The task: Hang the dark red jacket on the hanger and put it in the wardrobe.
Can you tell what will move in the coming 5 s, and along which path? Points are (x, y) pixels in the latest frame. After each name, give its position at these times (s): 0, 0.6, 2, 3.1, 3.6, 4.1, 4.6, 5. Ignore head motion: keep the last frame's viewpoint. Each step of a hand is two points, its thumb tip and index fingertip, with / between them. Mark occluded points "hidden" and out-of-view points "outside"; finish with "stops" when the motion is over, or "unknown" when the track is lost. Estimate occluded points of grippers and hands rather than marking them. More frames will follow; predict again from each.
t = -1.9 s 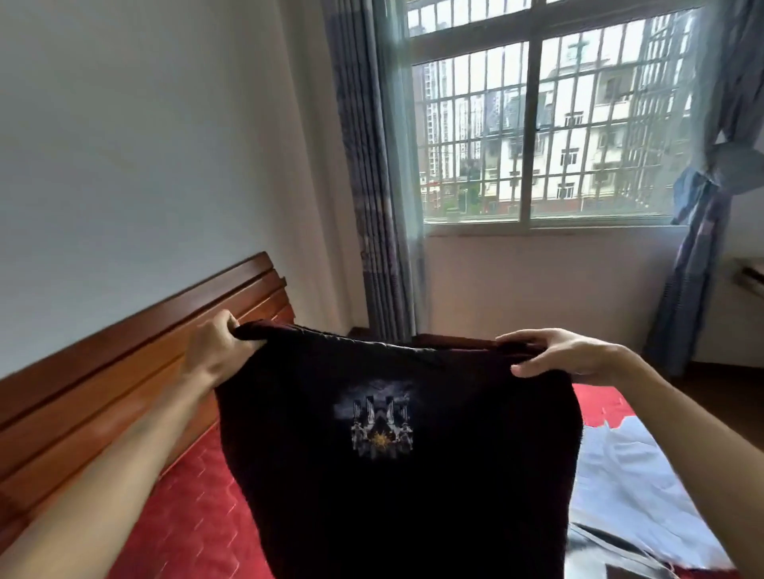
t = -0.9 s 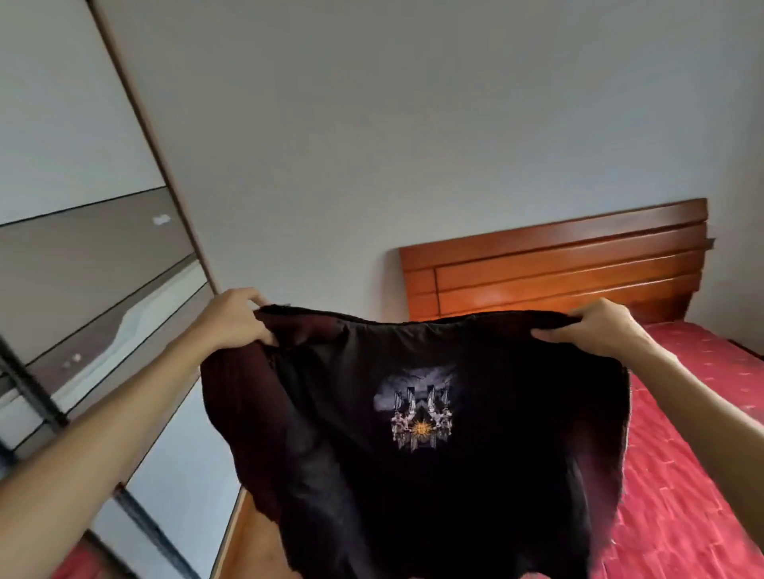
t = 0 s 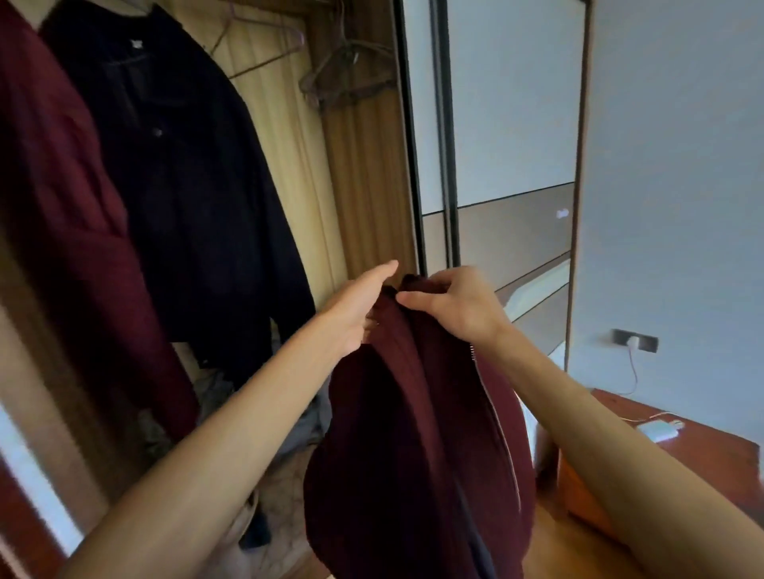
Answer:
dark red zip jacket: (418, 442) (322, 340) (273, 247) (376, 424) (461, 497) (471, 532) (473, 485) (483, 484)
purple clothes hanger: (253, 42) (253, 42) (223, 18) (349, 301) (468, 368) (586, 441) (572, 430) (561, 410)
left hand: (408, 264)/(394, 289) (292, 240)/(288, 245) (244, 178)/(242, 173) (352, 304)/(378, 328) (437, 373)/(452, 403) (429, 424)/(451, 389) (453, 408)/(469, 378) (467, 408)/(482, 381)
right hand: (396, 295)/(416, 307) (294, 223)/(296, 249) (272, 35)/(256, 37) (463, 346)/(454, 368) (458, 329)/(441, 348) (549, 413)/(543, 437) (523, 420)/(519, 431) (506, 407)/(500, 407)

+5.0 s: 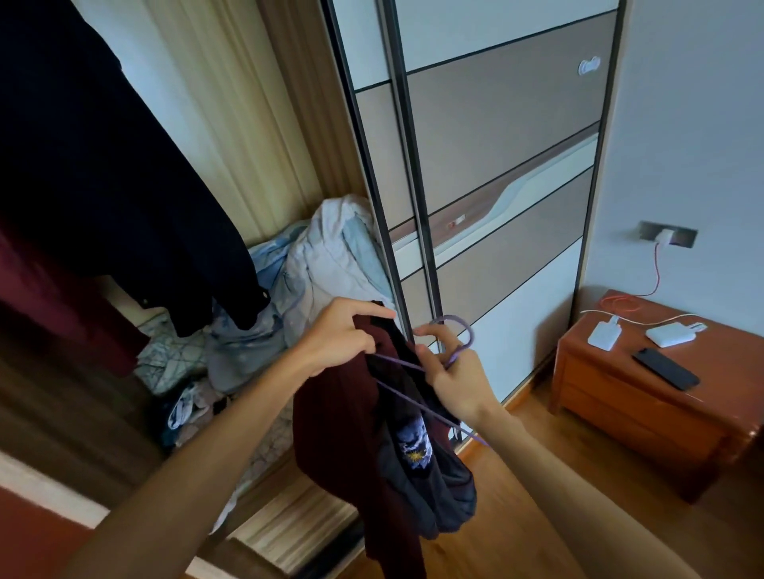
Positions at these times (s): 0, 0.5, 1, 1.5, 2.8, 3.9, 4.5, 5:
dark red zip jacket: (376, 436) (389, 437) (394, 401) (388, 399) (417, 392) (365, 260) (290, 117) (236, 52)
purple clothes hanger: (424, 380) (443, 369) (450, 329) (428, 307) (416, 279) (345, 108) outside outside
left hand: (370, 351)/(396, 316) (411, 354)/(401, 303) (414, 317)/(389, 302) (394, 303)/(369, 289) (399, 328)/(380, 324) (338, 128)/(299, 116) (247, 21)/outside outside
right hand: (422, 347)/(417, 347) (448, 333)/(434, 308) (462, 365)/(470, 363) (448, 438)/(491, 420) (432, 320)/(438, 296) (391, 197)/(392, 197) outside outside

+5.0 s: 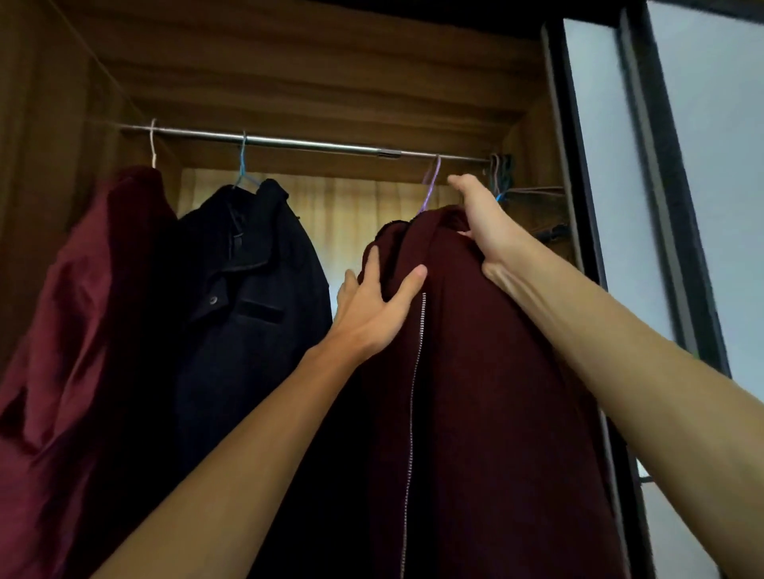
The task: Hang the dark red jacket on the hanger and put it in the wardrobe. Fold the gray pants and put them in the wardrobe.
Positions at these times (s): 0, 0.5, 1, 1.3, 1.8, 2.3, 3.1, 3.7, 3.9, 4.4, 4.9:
dark red zip jacket: (477, 406) (410, 311) (398, 312) (385, 339) (383, 378) (362, 410) hidden hidden hidden hidden hidden
purple clothes hanger: (427, 201) (381, 147) (355, 181) (347, 186) (347, 186) (347, 186) hidden hidden hidden hidden hidden
left hand: (424, 264)/(378, 241) (439, 247)/(391, 197) (394, 274)/(373, 241) (383, 294)/(365, 262) (383, 350)/(366, 306) (517, 564)/(513, 522) unknown
right hand: (441, 173)/(427, 206) (388, 130)/(382, 157) (375, 186)/(370, 195) (371, 201)/(381, 207) (394, 246)/(416, 230) (572, 530)/(572, 479) unknown

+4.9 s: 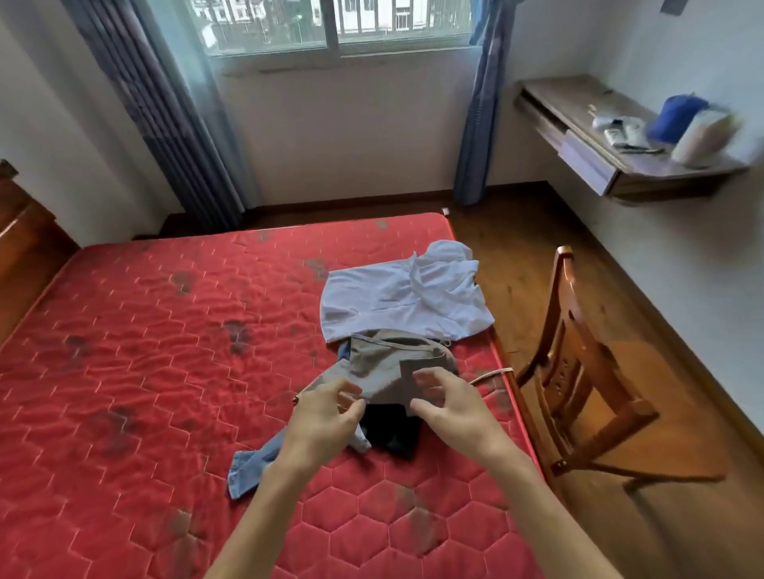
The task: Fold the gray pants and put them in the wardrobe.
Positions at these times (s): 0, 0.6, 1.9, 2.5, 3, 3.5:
gray pants: (384, 368) (384, 368) (386, 371) (415, 389) (391, 449) (265, 491)
crumpled black garment: (390, 430) (390, 430) (390, 430) (390, 430) (361, 360) hidden
left hand: (362, 402)/(363, 394) (389, 375)/(392, 374) (427, 417)/(435, 420) (431, 361)/(435, 364) (390, 415)/(406, 402) (212, 440)/(240, 485)
right hand: (414, 402)/(412, 372) (426, 382)/(419, 365) (382, 396)/(390, 399) (437, 398)/(444, 394) (435, 375)/(414, 401) (255, 434)/(234, 428)

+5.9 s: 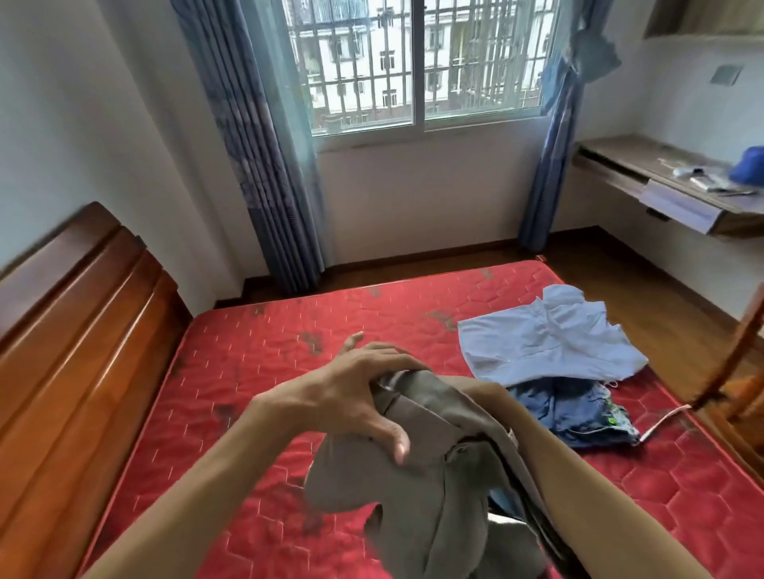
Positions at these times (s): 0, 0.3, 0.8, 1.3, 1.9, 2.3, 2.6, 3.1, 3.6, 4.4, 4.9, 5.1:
gray pants: (430, 478) (420, 468) (310, 377) (182, 422) (82, 493) (171, 537) (242, 481) (234, 408) (209, 484) outside (276, 476) (292, 471)
left hand: (416, 458)/(435, 369) (373, 379)/(342, 367) (261, 260)/(241, 271) outside outside outside outside (16, 342)/(26, 327) outside outside (151, 401)/(155, 396) (206, 399)/(211, 396)

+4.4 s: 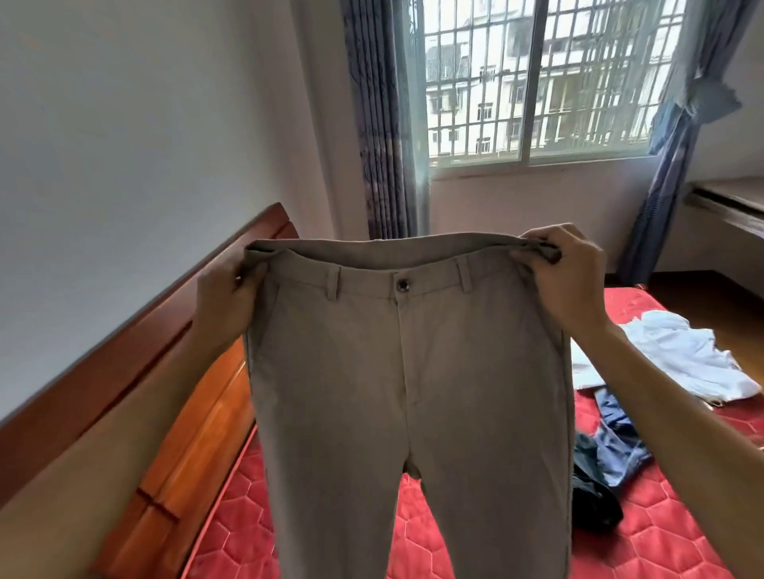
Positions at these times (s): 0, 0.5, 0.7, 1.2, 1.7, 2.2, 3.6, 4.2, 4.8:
gray pants: (406, 430) (397, 398) (398, 413) (400, 465) (400, 465) (400, 465) (391, 469) (385, 477) (389, 492)
left hand: (262, 265)/(269, 262) (334, 316)/(336, 314) (350, 338)/(352, 337) (387, 412)/(384, 404) (382, 490)/(375, 475) outside/(451, 578) outside (301, 557)/(306, 558) outside
right hand: (515, 251)/(522, 238) (441, 308)/(439, 303) (437, 333)/(433, 331) (415, 410)/(420, 399) (431, 488)/(438, 470) outside/(516, 575) outside outside/(298, 545) outside

